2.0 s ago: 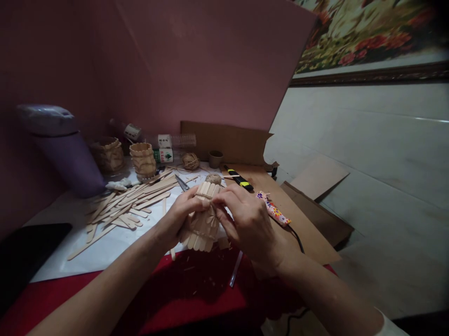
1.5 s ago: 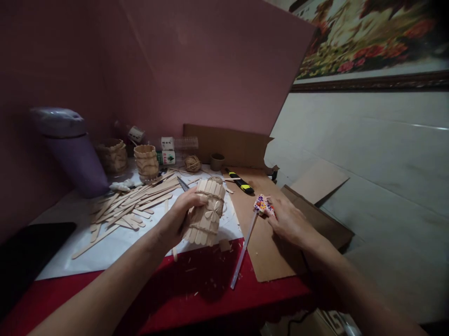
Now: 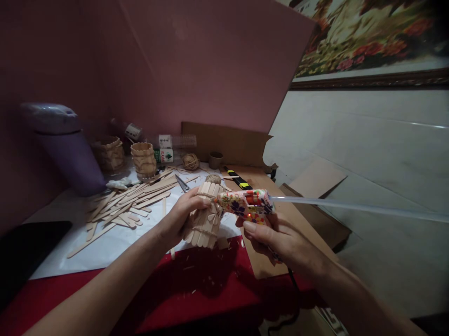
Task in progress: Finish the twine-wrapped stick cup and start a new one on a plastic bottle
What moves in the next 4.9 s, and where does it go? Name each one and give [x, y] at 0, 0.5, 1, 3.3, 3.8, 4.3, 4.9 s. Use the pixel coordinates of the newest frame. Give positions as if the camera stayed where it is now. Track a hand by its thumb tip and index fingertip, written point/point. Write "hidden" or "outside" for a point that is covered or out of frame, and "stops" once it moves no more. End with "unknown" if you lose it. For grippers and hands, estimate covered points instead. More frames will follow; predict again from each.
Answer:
floral hot glue gun: [251, 205] [250, 206] [251, 205] [249, 204] [272, 191] [258, 206] hidden
right hand: [240, 221]/[255, 239] [241, 221]/[253, 241] [241, 220]/[254, 243] [238, 218]/[255, 241] [261, 198]/[260, 211] [259, 206]/[259, 204] [224, 207]/[219, 209]

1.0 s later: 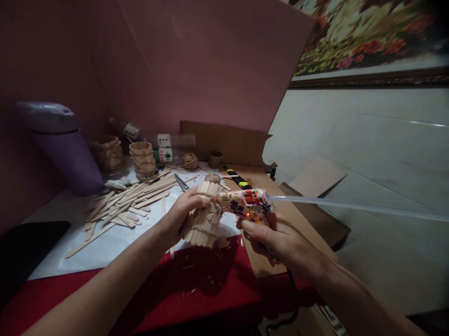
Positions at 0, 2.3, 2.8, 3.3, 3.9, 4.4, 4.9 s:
twine-wrapped popsicle stick cup: [205, 216] hidden [200, 208] [201, 208] [206, 222] stops
floral hot glue gun: [250, 204] [248, 203] [271, 190] [257, 205] hidden hidden hidden
right hand: [240, 220]/[253, 242] [237, 217]/[254, 240] [260, 198]/[259, 210] [258, 206]/[259, 203] [223, 206]/[218, 208] [221, 207]/[220, 210] [220, 205]/[222, 209]

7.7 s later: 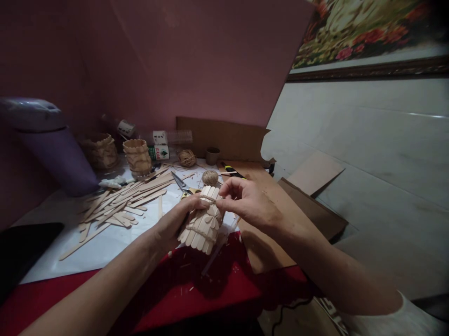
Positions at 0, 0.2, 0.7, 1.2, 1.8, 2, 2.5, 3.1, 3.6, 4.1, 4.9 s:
twine-wrapped popsicle stick cup: [204, 221] [205, 219] [206, 216] [205, 215] [204, 213] [203, 212] [198, 202] [170, 184] [155, 177] [150, 176] [161, 179]
left hand: [210, 203]/[214, 204] [212, 202]/[213, 203] [209, 188]/[212, 194] [210, 187]/[209, 193] [209, 187]/[207, 192] [208, 186]/[206, 191] [195, 180]/[198, 182] [167, 165]/[162, 166] [136, 161]/[155, 156] [133, 159]/[164, 155] [144, 161]/[167, 155]
right hand: [218, 204]/[222, 200] [219, 201]/[222, 203] [226, 203]/[218, 210] [220, 220]/[211, 208] [217, 224]/[205, 208] [215, 227]/[204, 210] [230, 259]/[218, 259] [240, 182]/[238, 201] [226, 277]/[234, 297] unknown

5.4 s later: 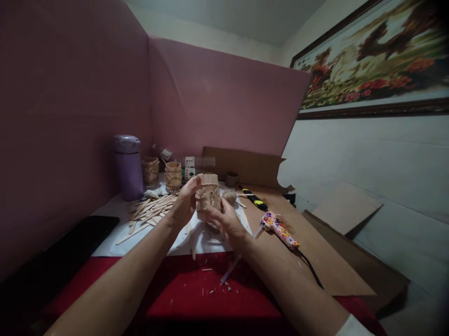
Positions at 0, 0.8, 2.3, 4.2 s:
left hand: [203, 176]/[208, 179] [200, 179]/[201, 176] [205, 178]/[194, 177] [202, 179]/[201, 176]
right hand: [206, 206]/[207, 197] [230, 198]/[211, 196] [228, 202]/[229, 211] [210, 214]/[228, 185]

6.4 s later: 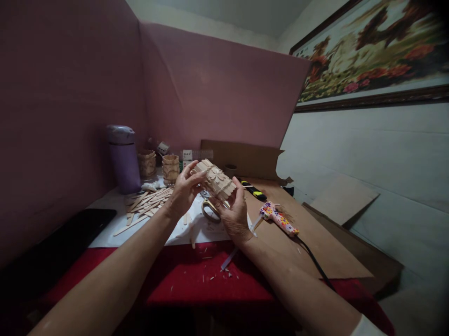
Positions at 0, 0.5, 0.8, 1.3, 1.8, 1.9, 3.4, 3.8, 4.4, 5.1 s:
twine-wrapped popsicle stick cup: [214, 181] [214, 182] [214, 182] [207, 190] [212, 206] [212, 206] [209, 197] [211, 203] stops
left hand: [208, 172]/[201, 161] [207, 172]/[201, 161] [208, 172]/[205, 164] [207, 168]/[210, 172] [219, 183]/[222, 184] [220, 183]/[222, 185] unknown

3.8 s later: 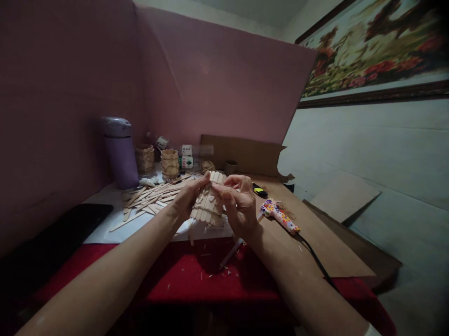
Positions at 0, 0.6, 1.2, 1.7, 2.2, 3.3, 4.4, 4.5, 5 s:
twine-wrapped popsicle stick cup: [210, 199] [212, 198] [213, 200] [212, 201] [210, 203] [222, 191] stops
right hand: [224, 192]/[210, 185] [228, 185]/[224, 187] [221, 190]/[230, 173] [220, 191]/[227, 174] [226, 178]/[218, 184] [233, 177]/[229, 182] [224, 190]/[224, 188] stops

